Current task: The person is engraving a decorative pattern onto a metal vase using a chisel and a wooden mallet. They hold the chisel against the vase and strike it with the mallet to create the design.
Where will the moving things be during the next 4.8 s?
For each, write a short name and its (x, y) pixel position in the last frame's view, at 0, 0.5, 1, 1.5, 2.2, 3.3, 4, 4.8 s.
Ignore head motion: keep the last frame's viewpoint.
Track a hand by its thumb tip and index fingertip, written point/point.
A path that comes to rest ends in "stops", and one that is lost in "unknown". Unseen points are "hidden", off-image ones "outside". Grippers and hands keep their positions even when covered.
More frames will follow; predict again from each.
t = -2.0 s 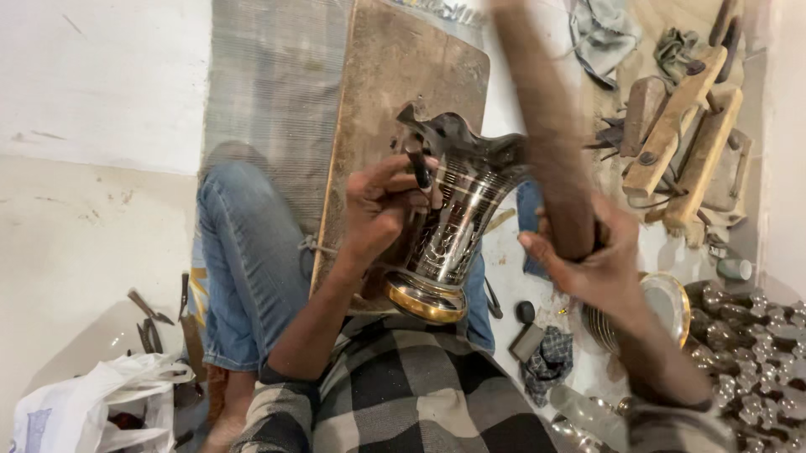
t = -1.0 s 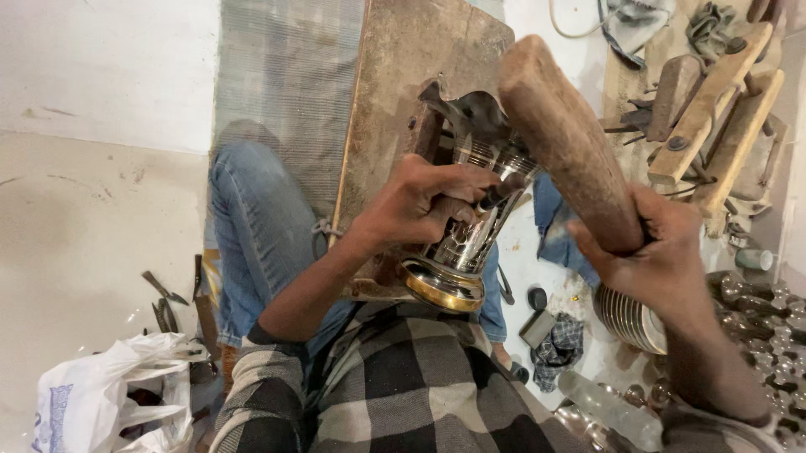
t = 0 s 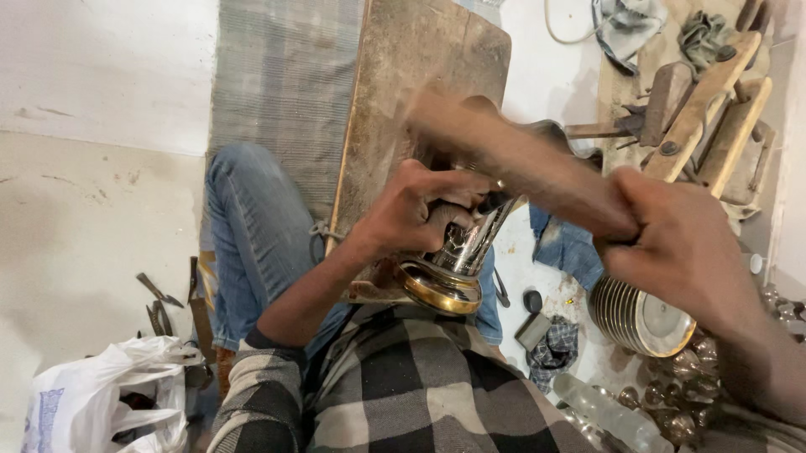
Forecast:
wooden mallet stick: (526, 167) (638, 112) (543, 129) (594, 120) (562, 169) (516, 175) (637, 202) (677, 256)
small engraving chisel: (494, 199) (499, 198) (500, 195) (500, 194) (507, 210) (486, 204) (504, 226) (512, 229)
left hand: (459, 221)/(493, 183) (456, 209)/(496, 179) (453, 206)/(498, 173) (466, 216)/(494, 177) (457, 208)/(503, 194) (445, 208)/(487, 186) (447, 219)/(504, 208) (454, 222)/(517, 213)
right hand: (600, 231)/(606, 207) (579, 219)/(598, 187) (589, 227)/(596, 202) (598, 211)/(614, 204) (575, 250)/(589, 232) (583, 242)/(600, 220) (539, 258)/(551, 250) (599, 262)/(614, 263)

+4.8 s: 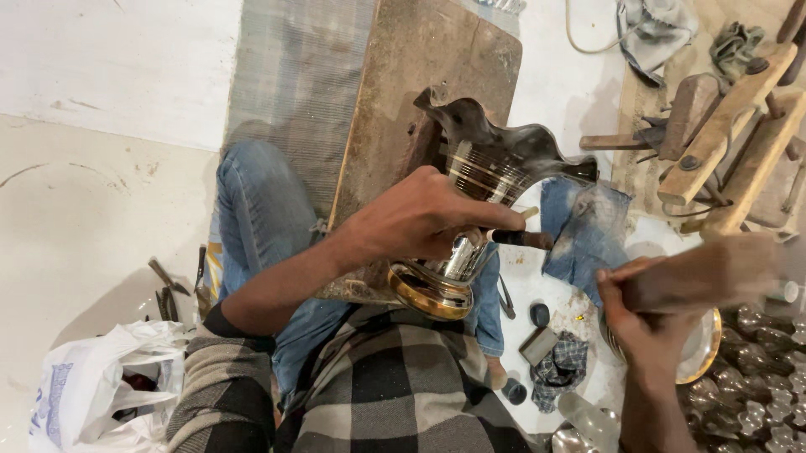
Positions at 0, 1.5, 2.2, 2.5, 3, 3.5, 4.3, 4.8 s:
wooden mallet stick: (693, 277) (634, 299) (654, 325) (566, 287) (649, 328) (600, 298) (596, 326) (625, 347)
small engraving chisel: (516, 238) (512, 250) (507, 251) (513, 256) (522, 256) (527, 260) (532, 271) (531, 274)
left hand: (460, 228)/(521, 221) (460, 227)/(517, 234) (450, 232)/(511, 233) (458, 221)/(519, 240) (474, 230)/(528, 242) (487, 232)/(516, 248) (494, 239)/(537, 262) (487, 244)/(520, 259)
right hand: (609, 278)/(625, 280) (534, 304)/(546, 306) (549, 305)/(566, 307) (544, 300)/(554, 307) (546, 302)/(556, 311) (548, 308)/(556, 315) (544, 322)/(552, 325) (540, 326)/(562, 328)

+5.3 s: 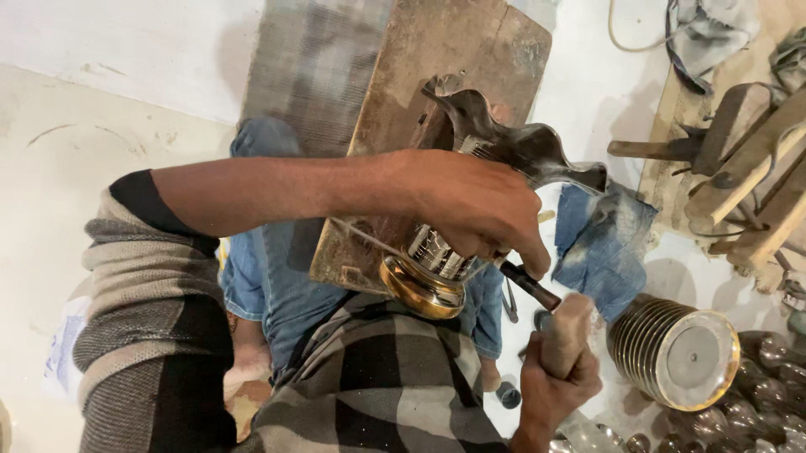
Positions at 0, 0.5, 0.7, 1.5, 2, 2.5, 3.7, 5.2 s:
wooden mallet stick: (567, 335) (572, 255) (501, 131) (643, 180) (634, 228) (605, 191) (578, 291) (557, 305)
small engraving chisel: (526, 283) (358, 175) (309, 191) (371, 280) (357, 222) (404, 224) (439, 262) (492, 280)
metal vase with wavy rim: (469, 195) (469, 195) (469, 195) (455, 199) (465, 201) (452, 195) (474, 195) (474, 195)
left hand: (503, 247)/(532, 273) (383, 193)/(383, 170) (338, 213)/(320, 185) (390, 277)/(383, 261) (386, 248)/(377, 219) (405, 246)/(414, 212) (389, 274)/(441, 244) (441, 299)/(474, 264)
right hand: (536, 335)/(546, 345) (505, 274)/(532, 252) (514, 190)/(571, 135) (515, 134)/(547, 127) (525, 180)/(543, 157) (518, 176)/(535, 153) (542, 342)/(564, 318) (566, 336)/(599, 304)

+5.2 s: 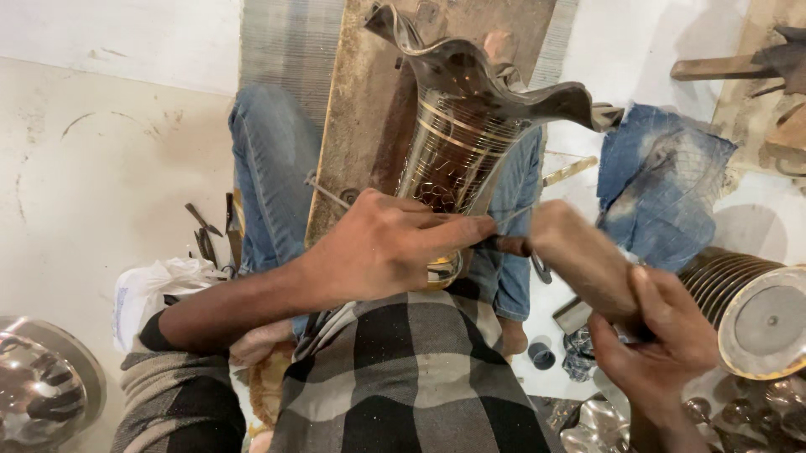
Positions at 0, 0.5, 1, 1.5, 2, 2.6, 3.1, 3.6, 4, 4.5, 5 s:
wooden mallet stick: (589, 267) (604, 267) (630, 273) (599, 276) (570, 258) (582, 262) (585, 247) (582, 236) (566, 227) (588, 220) (586, 216)
small engraving chisel: (504, 244) (496, 236) (492, 241) (478, 233) (462, 223) (473, 222) (467, 212) (469, 213) (472, 205) (475, 194) (412, 158)
left hand: (451, 265)/(480, 228) (447, 244)/(490, 213) (440, 239)/(491, 218) (436, 222)/(480, 210) (445, 231)/(468, 204) (433, 206)/(476, 205) (446, 205)/(478, 197) (434, 200)/(477, 200) (440, 196)/(477, 196) (446, 191)/(479, 184) (435, 211)/(458, 182)
right hand: (599, 300)/(639, 265) (606, 311)/(628, 274) (608, 315)/(657, 267) (614, 312)/(640, 278) (614, 313)/(633, 274) (631, 311)/(659, 276) (657, 311)/(665, 262) (660, 296)/(650, 245) (652, 287)/(653, 234) (660, 293)/(640, 200) (678, 308)/(652, 225)

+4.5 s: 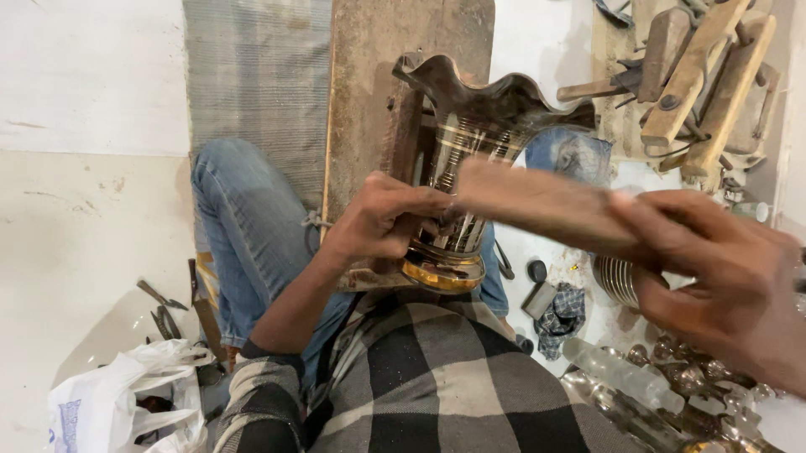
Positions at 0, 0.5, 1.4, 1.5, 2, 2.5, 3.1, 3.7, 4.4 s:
wooden mallet stick: (554, 211) (543, 211) (683, 128) (594, 179) (540, 204) (457, 230) (462, 161) (411, 223) (406, 216)
small engraving chisel: (450, 211) (386, 189) (265, 147) (220, 189) (350, 218) (421, 223) (419, 224) hidden hidden
left hand: (420, 215)/(454, 201) (413, 234)/(437, 202) (292, 149)/(278, 128) (238, 185)/(217, 170) (363, 235)/(358, 206) (381, 245)/(408, 208) (385, 251)/(419, 213) (384, 261)/(412, 221) (378, 259)/(414, 217)
right hand: (620, 256)/(594, 186) (629, 267)/(596, 206) (575, 208)/(578, 199) (531, 222)/(532, 210) (465, 268)/(480, 249) (461, 273)/(481, 271) (531, 233)/(551, 213) (528, 241)/(538, 223) (526, 243)/(532, 217)

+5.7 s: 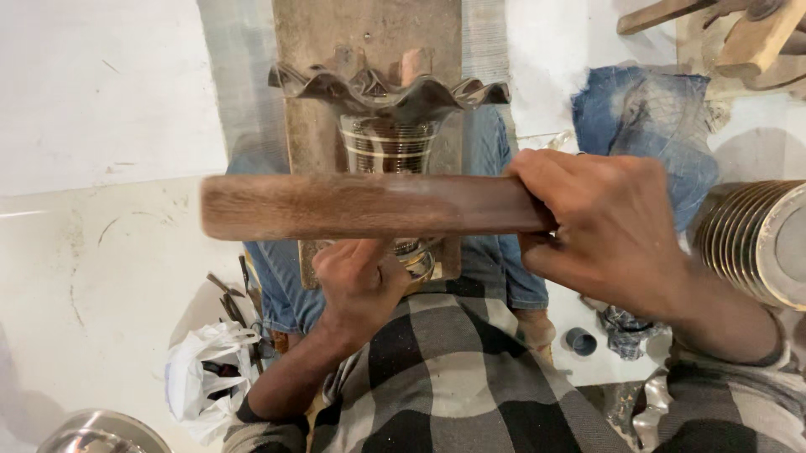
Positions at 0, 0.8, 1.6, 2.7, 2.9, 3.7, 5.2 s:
wooden mallet stick: (378, 206) (344, 191) (368, 216) (386, 141) (393, 135) (360, 197) (536, 149)
left hand: (383, 249)/(398, 205) (386, 250)/(401, 217) (384, 257)/(398, 216) (375, 226)/(391, 193) (379, 231)/(400, 192) (391, 246)/(404, 204) (376, 221)/(392, 182)
right hand: (534, 224)/(529, 191) (513, 218)/(518, 199) (514, 224)/(513, 194) (492, 220)/(491, 189) (491, 207)/(497, 173) (516, 211)/(509, 183) (494, 246)/(510, 219)

